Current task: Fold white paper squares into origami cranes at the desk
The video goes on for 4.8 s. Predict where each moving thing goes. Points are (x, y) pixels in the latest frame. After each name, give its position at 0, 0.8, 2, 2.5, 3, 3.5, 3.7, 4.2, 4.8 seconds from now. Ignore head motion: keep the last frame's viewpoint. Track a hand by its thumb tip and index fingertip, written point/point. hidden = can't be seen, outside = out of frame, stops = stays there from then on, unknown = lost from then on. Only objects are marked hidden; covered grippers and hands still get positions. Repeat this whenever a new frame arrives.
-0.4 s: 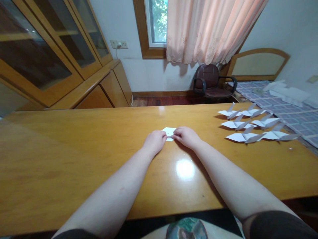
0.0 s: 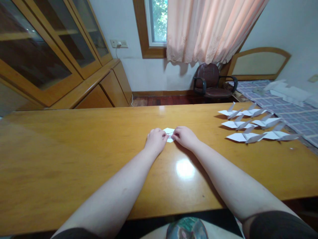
left hand: (167, 136)/(166, 138) (165, 135)/(164, 137) (166, 135)/(163, 135) (176, 144)/(173, 136) (174, 151)/(163, 139) (161, 132)/(158, 133) (163, 134)/(160, 130) (165, 138)/(163, 136) (162, 134)/(165, 129)

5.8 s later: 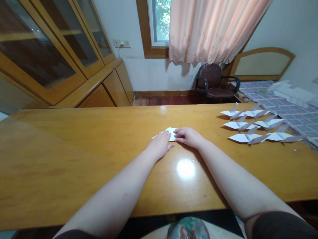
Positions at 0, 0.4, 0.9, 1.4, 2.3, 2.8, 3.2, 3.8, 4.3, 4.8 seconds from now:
left hand: (173, 145)/(172, 136) (168, 136)/(168, 138) (168, 136)/(166, 137) (175, 146)/(167, 132) (169, 143)/(162, 139) (168, 138)/(166, 138) (168, 138)/(166, 139) (167, 139)/(165, 140) (168, 138)/(165, 139) (170, 136)/(164, 138)
right hand: (175, 140)/(174, 139) (174, 136)/(176, 137) (174, 135)/(177, 136) (174, 135)/(176, 136) (174, 135)/(176, 136) (172, 136)/(177, 136) (180, 136)/(183, 132) (182, 136)/(183, 132) (177, 135)/(180, 138) (178, 135)/(180, 138)

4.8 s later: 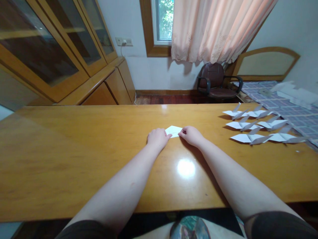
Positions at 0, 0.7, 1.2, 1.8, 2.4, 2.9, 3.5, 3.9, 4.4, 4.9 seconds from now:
left hand: (171, 135)/(165, 136) (171, 135)/(169, 135) (176, 150)/(171, 137) (182, 148)/(178, 141) (177, 143)/(172, 131) (170, 138)/(174, 134) (175, 139)/(172, 136) (175, 140)/(172, 137) (172, 135)/(170, 137) (170, 132)/(170, 134)
right hand: (179, 134)/(181, 137) (180, 134)/(182, 136) (182, 135)/(183, 134) (181, 132)/(178, 132) (178, 135)/(176, 134) (180, 135)/(176, 135) (177, 141)/(175, 135) (176, 140)/(173, 133) (176, 135)/(175, 135) (176, 134)/(177, 135)

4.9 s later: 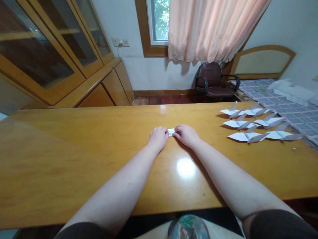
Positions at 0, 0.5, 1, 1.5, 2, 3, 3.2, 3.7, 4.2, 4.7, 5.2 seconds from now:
left hand: (168, 133)/(167, 135) (170, 135)/(167, 135) (169, 134)/(167, 135) (170, 136)/(171, 138) (174, 144)/(175, 138) unknown
right hand: (173, 134)/(175, 135) (174, 133)/(176, 135) (174, 133)/(176, 135) (175, 133)/(177, 133) (178, 133)/(181, 131) (177, 134)/(180, 135) (176, 134)/(180, 136) (176, 134)/(180, 135) (174, 134)/(179, 135) stops

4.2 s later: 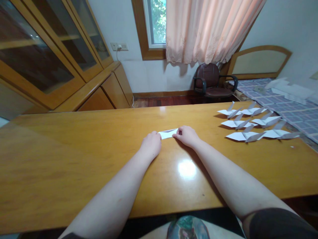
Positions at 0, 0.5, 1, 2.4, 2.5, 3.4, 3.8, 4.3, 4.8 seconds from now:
left hand: (159, 140)/(160, 141) (160, 140)/(160, 139) (160, 140)/(161, 141) (157, 140)/(156, 142) (159, 140)/(159, 141) (174, 150)/(166, 141) (158, 138)/(162, 138) (159, 138)/(162, 137) (168, 147)/(169, 138)

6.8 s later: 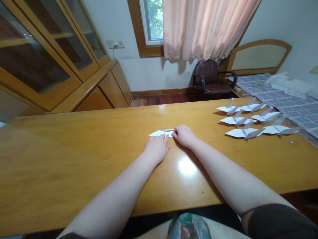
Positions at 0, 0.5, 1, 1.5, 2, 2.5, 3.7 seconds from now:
left hand: (169, 147)/(168, 137) (169, 146)/(169, 136) (171, 148)/(169, 136) (168, 140)/(169, 131) (167, 137)/(170, 137) (167, 136)/(167, 138) (165, 136)/(168, 135)
right hand: (173, 133)/(175, 135) (173, 135)/(176, 135) (182, 132)/(179, 131) (174, 139)/(170, 133) (173, 139)/(168, 135) (172, 140)/(169, 135) (174, 134)/(176, 134)

